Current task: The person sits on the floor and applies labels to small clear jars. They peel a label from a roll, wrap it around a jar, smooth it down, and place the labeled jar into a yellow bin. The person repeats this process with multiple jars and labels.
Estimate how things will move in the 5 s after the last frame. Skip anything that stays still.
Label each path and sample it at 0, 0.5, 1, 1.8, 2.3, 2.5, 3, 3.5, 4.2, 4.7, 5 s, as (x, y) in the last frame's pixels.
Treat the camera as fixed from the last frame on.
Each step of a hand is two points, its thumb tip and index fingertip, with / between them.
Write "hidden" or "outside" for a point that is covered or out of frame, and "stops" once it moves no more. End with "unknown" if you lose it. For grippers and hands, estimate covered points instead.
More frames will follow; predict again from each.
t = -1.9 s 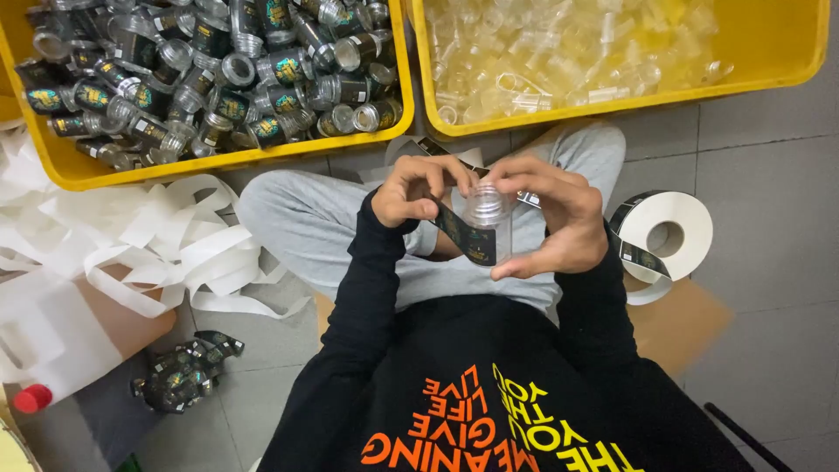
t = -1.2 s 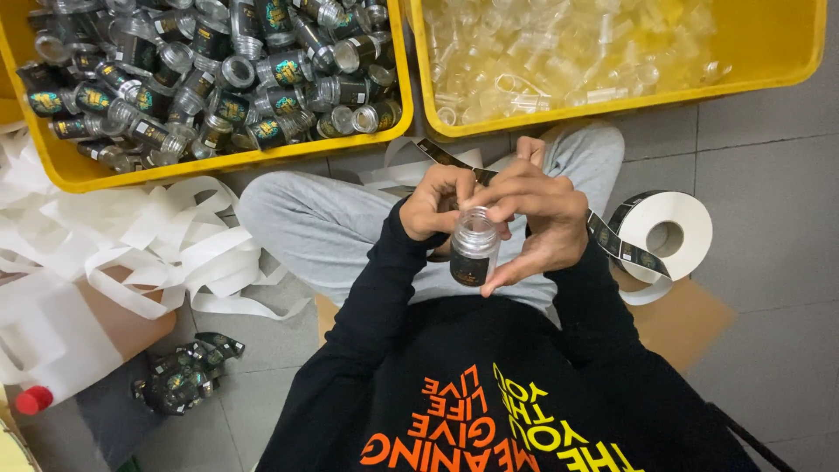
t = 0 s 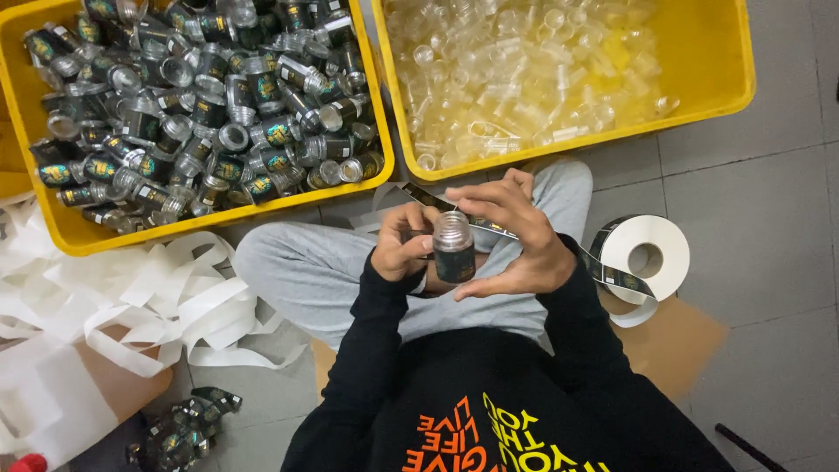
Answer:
small clear jar: (454, 248) (460, 233) (458, 245) (455, 264) (462, 261) (466, 263) (464, 268) (457, 270) (451, 252) (448, 209) (465, 215)
black printed label: (455, 264) (462, 245) (461, 257) (458, 276) (466, 274) (468, 275) (468, 282) (461, 282) (456, 262) (456, 212) (474, 217)
left hand: (433, 240)/(413, 240) (438, 229)/(417, 244) (439, 244)/(418, 252) (439, 280)/(428, 260) (410, 254)/(434, 234) (435, 261)/(437, 244) (442, 265)/(438, 258) (435, 270)/(431, 234) (432, 259)/(437, 215) (442, 221)/(426, 205) (455, 230)/(440, 219)
right hand: (453, 300)/(457, 203) (448, 246)/(450, 200) (440, 273)/(450, 216) (449, 311)/(445, 239) (461, 314)/(454, 232) (463, 315)/(457, 231) (463, 320)/(453, 236) (461, 325)/(442, 237) (458, 308)/(441, 199) (470, 216)/(487, 235) (472, 216)/(501, 241)

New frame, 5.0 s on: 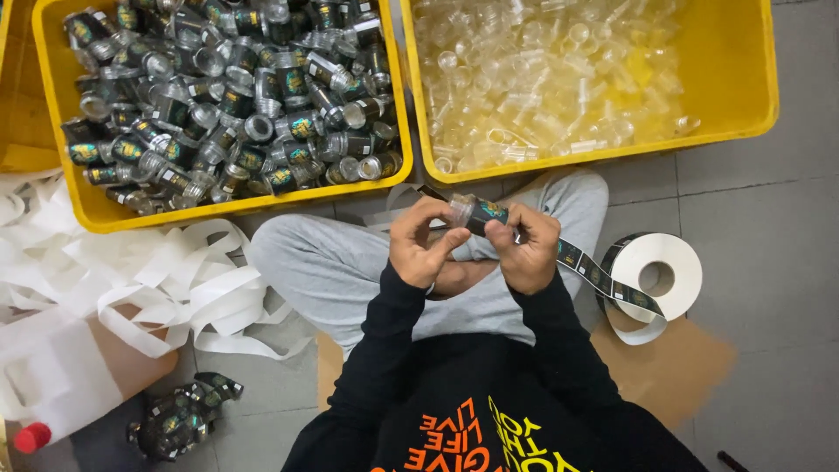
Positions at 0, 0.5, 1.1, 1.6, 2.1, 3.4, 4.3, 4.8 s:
small clear jar: (480, 215) (448, 225) (435, 231) (427, 233) (256, 171) hidden hidden hidden
black printed label: (489, 218) (459, 224) (444, 231) (436, 233) (258, 166) hidden hidden hidden
strip of black labels from a roll: (574, 258) (574, 258) (574, 258) (574, 258) (574, 258) (502, 218) (487, 252) (484, 248)
black printed label: hidden hidden hidden hidden hidden (452, 193) (430, 227) (442, 233)
left hand: (470, 229)/(455, 217) (456, 240)/(447, 239) (432, 244)/(434, 245) (422, 246)/(420, 240) (268, 187)/(240, 194) (445, 241)/(437, 219) (444, 218)/(438, 203) (457, 230)/(440, 212)
right hand: (487, 216)/(513, 243) (452, 231)/(484, 248) (436, 245)/(465, 251) (432, 253)/(456, 256) (458, 244)/(461, 245) (511, 248)/(516, 211) (513, 283)/(512, 241) (486, 265)/(485, 239)

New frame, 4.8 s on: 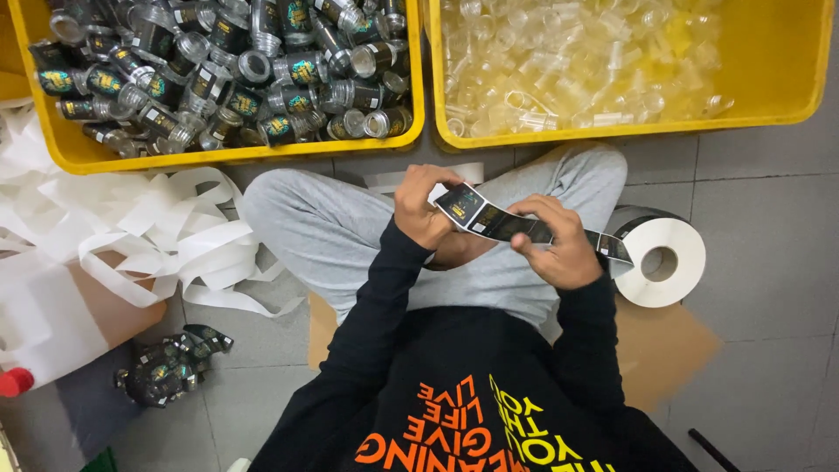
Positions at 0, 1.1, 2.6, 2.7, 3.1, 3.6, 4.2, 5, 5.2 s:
strip of black labels from a roll: (503, 224) (519, 223) (515, 222) (517, 222) (519, 218) (533, 206) (517, 220) (510, 215) (510, 215)
black printed label: (460, 205) (471, 222) (465, 204) (457, 198) (440, 190) (412, 185) (431, 187) (453, 204) (454, 204)
left hand: (476, 203)/(460, 181) (486, 263)/(490, 207) (454, 203)/(470, 202) (439, 195)/(458, 198) (407, 184)/(431, 192) (369, 172)/(399, 184) (377, 180)/(404, 183) (462, 256)/(466, 171) (474, 243)/(464, 178)
right hand: (506, 243)/(505, 215) (487, 212)/(499, 219) (487, 210)/(507, 217) (491, 208)/(509, 216) (493, 206)/(512, 213) (510, 195)/(530, 202) (509, 194)/(547, 161) (455, 227)/(476, 194) (454, 228)/(475, 195)

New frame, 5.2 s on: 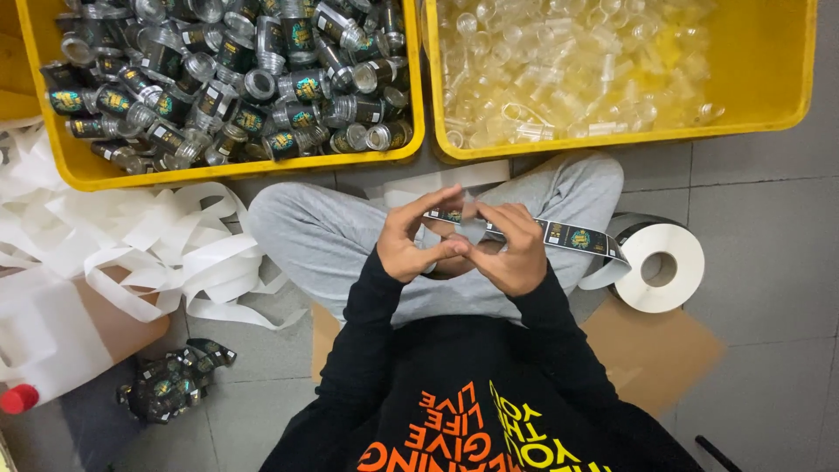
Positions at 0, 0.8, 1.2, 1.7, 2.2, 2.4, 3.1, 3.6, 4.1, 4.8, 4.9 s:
black printed label: (448, 214) (427, 226) (413, 232) (406, 233) (406, 235) (402, 234) (447, 221) (451, 224) (441, 226) (437, 218) (438, 218)
small clear jar: hidden hidden hidden (495, 97) (496, 92) (509, 78) (485, 166) (477, 180) (471, 176) (487, 190) (487, 193)
left hand: (469, 251)/(458, 188) (441, 247)/(417, 189) (421, 256)/(394, 196) (406, 256)/(381, 195) (409, 254)/(384, 193) (405, 253)/(380, 195) (463, 250)/(442, 195) (464, 250)/(446, 201) (459, 253)/(441, 200) (449, 234)/(446, 211) (451, 233)/(452, 215)
right hand: (449, 237)/(469, 204) (456, 262)/(468, 200) (483, 148)/(499, 118) (484, 124)/(503, 73) (485, 114)/(501, 72) (491, 86)/(509, 60) (514, 123)/(469, 144) (515, 144)/(474, 128) (462, 223)/(483, 128) (478, 225)/(494, 141) (479, 227)/(494, 148)

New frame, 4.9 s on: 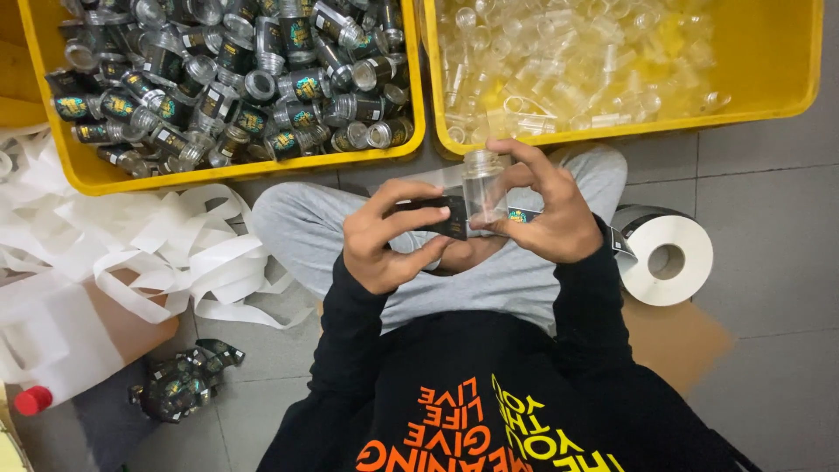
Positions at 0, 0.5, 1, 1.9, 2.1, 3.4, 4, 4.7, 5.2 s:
black printed label: (435, 215) (442, 213) (445, 217) (438, 217) (445, 216) (454, 216) stops
left hand: (449, 230)/(448, 211) (446, 218)/(457, 204) (444, 223)/(459, 212) (446, 228)/(451, 210) (455, 228)/(461, 209) (462, 229)/(467, 212) stops

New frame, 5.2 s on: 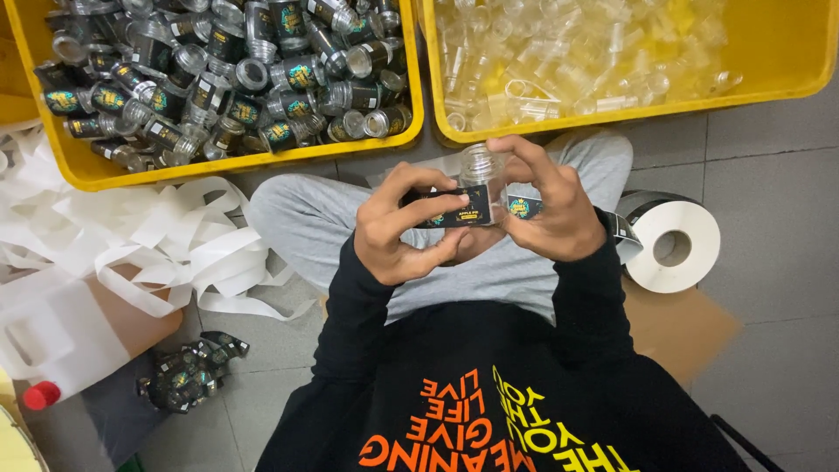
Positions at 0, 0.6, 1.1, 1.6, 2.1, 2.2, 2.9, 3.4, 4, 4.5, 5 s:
black printed label: (454, 207) (444, 205) (438, 200) (453, 204) (462, 202) (462, 202) (463, 205) (472, 206) (484, 217) (488, 221) (491, 240)
small clear jar: (481, 185) (481, 181) (481, 164) (499, 173) (495, 176) (495, 175) (492, 184) (485, 187) (499, 195) (509, 207) (498, 215)
left hand: (462, 221)/(467, 204) (457, 214)/(463, 200) (448, 205)/(450, 187) (470, 217)/(474, 197) (474, 210)/(480, 194) (475, 210)/(480, 194) (474, 218)/(478, 199) (470, 231)/(466, 162) (422, 206)/(481, 166) (455, 181)/(459, 182) (478, 181)/(472, 179)
right hand: (488, 204)/(492, 137) (479, 196)/(487, 137) (500, 177)/(489, 131) (489, 191)/(507, 129) (494, 191)/(509, 130) (491, 194)/(506, 131) (490, 205)/(505, 137) (485, 206)/(495, 137) (500, 206)/(510, 148) (485, 216)/(518, 169) (466, 203)/(499, 189)

